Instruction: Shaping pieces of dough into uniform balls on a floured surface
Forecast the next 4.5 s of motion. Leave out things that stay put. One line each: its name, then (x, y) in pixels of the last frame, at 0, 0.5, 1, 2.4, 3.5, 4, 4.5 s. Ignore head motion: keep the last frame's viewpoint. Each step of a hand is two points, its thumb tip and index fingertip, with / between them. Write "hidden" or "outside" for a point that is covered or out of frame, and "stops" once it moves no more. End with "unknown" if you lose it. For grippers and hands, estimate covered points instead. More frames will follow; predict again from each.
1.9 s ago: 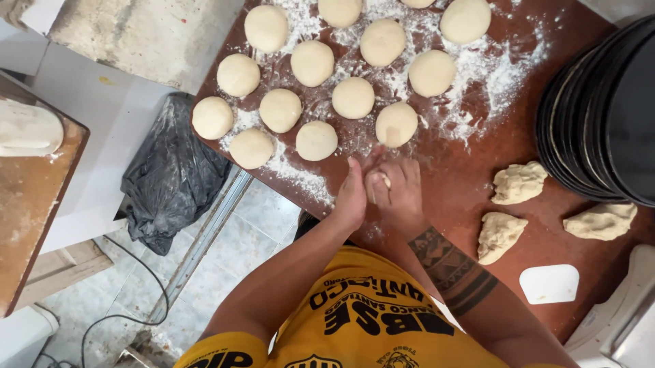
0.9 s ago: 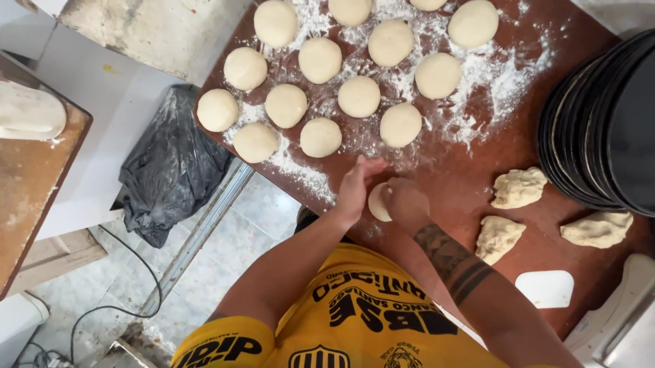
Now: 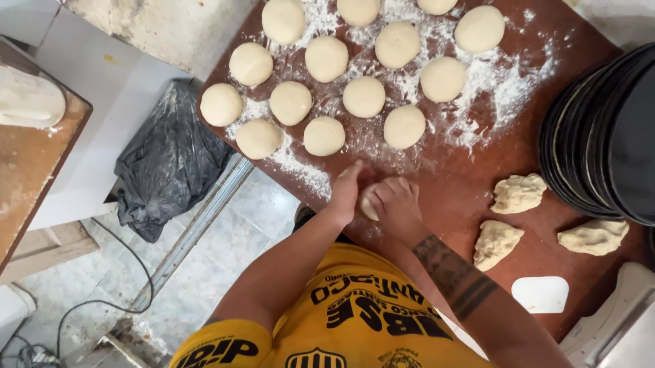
pale dough ball: (372, 201) (364, 198) (386, 184) (327, 199) (305, 169) stops
left hand: (360, 163)/(370, 166) (367, 155)/(379, 162) (357, 154)/(388, 158) (337, 184)/(325, 174) (334, 150)/(341, 113) (324, 157)/(309, 127) (306, 170)/(299, 149)
right hand: (371, 194)/(383, 189) (361, 193)/(373, 187) (379, 181)/(390, 174) (403, 222)/(405, 218) (458, 244)/(460, 240) (474, 248)/(491, 242) (484, 229)/(503, 223)

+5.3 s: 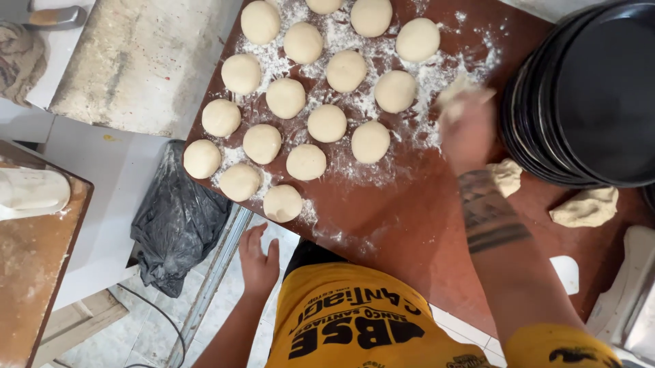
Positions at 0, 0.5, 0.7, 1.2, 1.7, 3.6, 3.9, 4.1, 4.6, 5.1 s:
pale dough piece: (461, 100) (423, 174) (397, 190) (401, 209) (406, 197) (421, 238) (447, 226) (426, 222) (384, 213) (381, 216)
left hand: (274, 240)/(267, 226) (363, 201)/(348, 177) (401, 170)/(387, 165) (423, 190)/(404, 178) (407, 174)/(392, 167) (396, 202)/(409, 194) unknown
right hand: (450, 112)/(459, 103) (435, 132)/(411, 144) (434, 167)/(416, 159) (434, 190)/(416, 191) (433, 171)/(420, 167) (440, 210)/(427, 217) (471, 210)/(457, 196) (420, 217)/(421, 225) (373, 221)/(390, 198) (379, 214)/(390, 208)

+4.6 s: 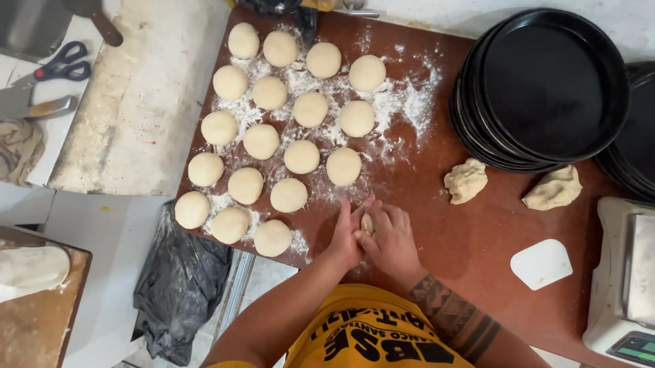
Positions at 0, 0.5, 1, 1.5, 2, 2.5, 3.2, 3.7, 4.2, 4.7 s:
pale dough piece: (368, 225) (367, 230) (357, 231) (352, 235) (342, 247) (336, 225) (363, 253) (382, 249) (367, 252) (353, 255)
left hand: (344, 200)/(376, 196) (351, 204)/(371, 207) (341, 202)/(360, 202) (333, 195)/(355, 202) (334, 203)/(344, 208) (322, 198)/(344, 204) (329, 206)/(352, 205) (351, 223)/(360, 217) (372, 224)/(359, 206) (361, 244)/(345, 238)
right hand: (358, 233)/(370, 210) (364, 227)/(374, 220) (359, 217)/(364, 221) (351, 222)/(362, 231) (337, 230)/(343, 234) (340, 222)/(353, 234) (354, 238)/(366, 247) (370, 234)/(384, 244) (434, 238)/(425, 236) (433, 261)/(432, 258)

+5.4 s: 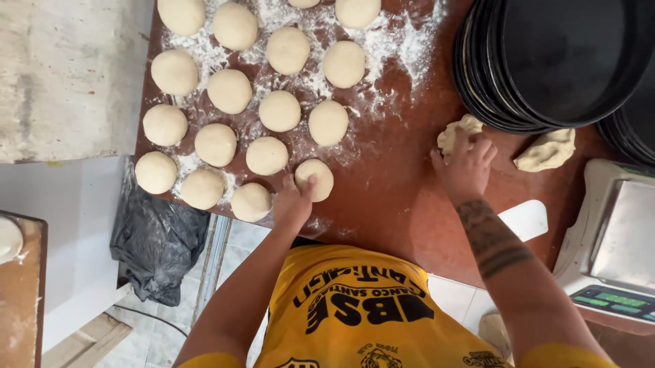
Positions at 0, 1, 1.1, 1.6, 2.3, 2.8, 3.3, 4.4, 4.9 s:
pale dough piece: (458, 136) (405, 202) (396, 191) (402, 155) (415, 45) (405, 175) (407, 179) (395, 202) (395, 207)
left hand: (316, 178)/(296, 177) (395, 189)/(384, 169) (401, 181)/(389, 172) (343, 203)/(329, 187) (305, 216)/(304, 209) (403, 147)/(405, 158) (416, 162)/(399, 162) (399, 181)/(391, 187) (386, 174)/(387, 177)
right hand: (435, 153)/(459, 131) (418, 187)/(407, 165) (427, 174)/(417, 158) (425, 131)/(425, 132) (421, 27)/(418, 26) (445, 175)/(427, 159) (449, 181)/(441, 160) (403, 178)/(396, 175) (393, 201)/(401, 195)

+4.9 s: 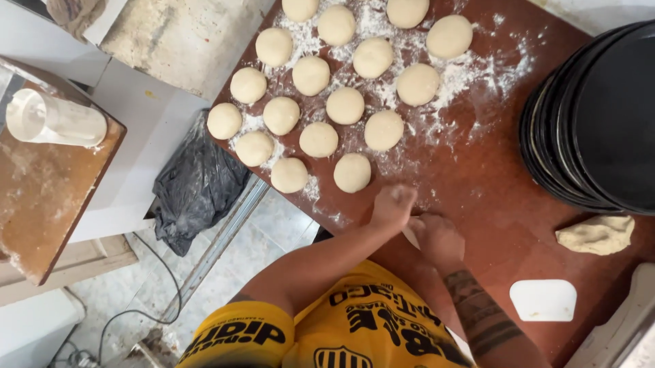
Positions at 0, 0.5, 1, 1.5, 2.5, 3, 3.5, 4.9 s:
pale dough piece: (413, 231) (420, 222) (427, 212) (412, 206) (410, 221) (405, 213) (416, 204) (420, 203)
left hand: (417, 189)/(416, 195) (422, 188)/(420, 192) (430, 182)/(432, 199) (402, 176)/(424, 189) (404, 179)/(415, 178) (404, 175)/(413, 181) (401, 174)/(426, 182) (425, 195)/(426, 184)
right hand: (414, 219)/(424, 218) (427, 207)/(428, 220) (431, 202)/(432, 201) (404, 216)/(419, 192) (408, 201)/(415, 210) (410, 200)/(417, 201) (410, 199)/(429, 194) (462, 235)/(453, 216)

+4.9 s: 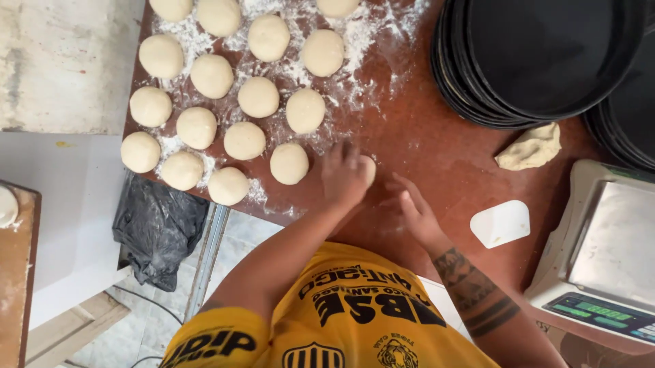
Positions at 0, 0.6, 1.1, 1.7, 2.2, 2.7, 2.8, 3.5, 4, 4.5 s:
pale dough piece: (361, 171) (370, 189) (420, 173) stops
pale dough piece: (530, 147) (530, 147) (496, 163) (346, 14) (343, 48) (329, 158) (345, 175) (348, 187) (339, 183) (339, 196)
left hand: (360, 163)/(357, 151) (384, 200)/(370, 175) (385, 173)/(384, 160) (227, 227)/(231, 221) (238, 193)/(242, 188) (313, 138)/(319, 139) (326, 151)/(338, 155) (329, 168)/(329, 166) (333, 160)/(339, 172) (346, 171)/(344, 174)
right hand: (402, 192)/(390, 175) (504, 175)/(537, 160) (493, 172)/(507, 158) (343, 37)/(344, 23) (343, 52)/(344, 43) (386, 144)/(375, 133) (384, 163)/(373, 154) (355, 180)/(355, 172) (358, 179)/(362, 164) (365, 166)/(367, 181)

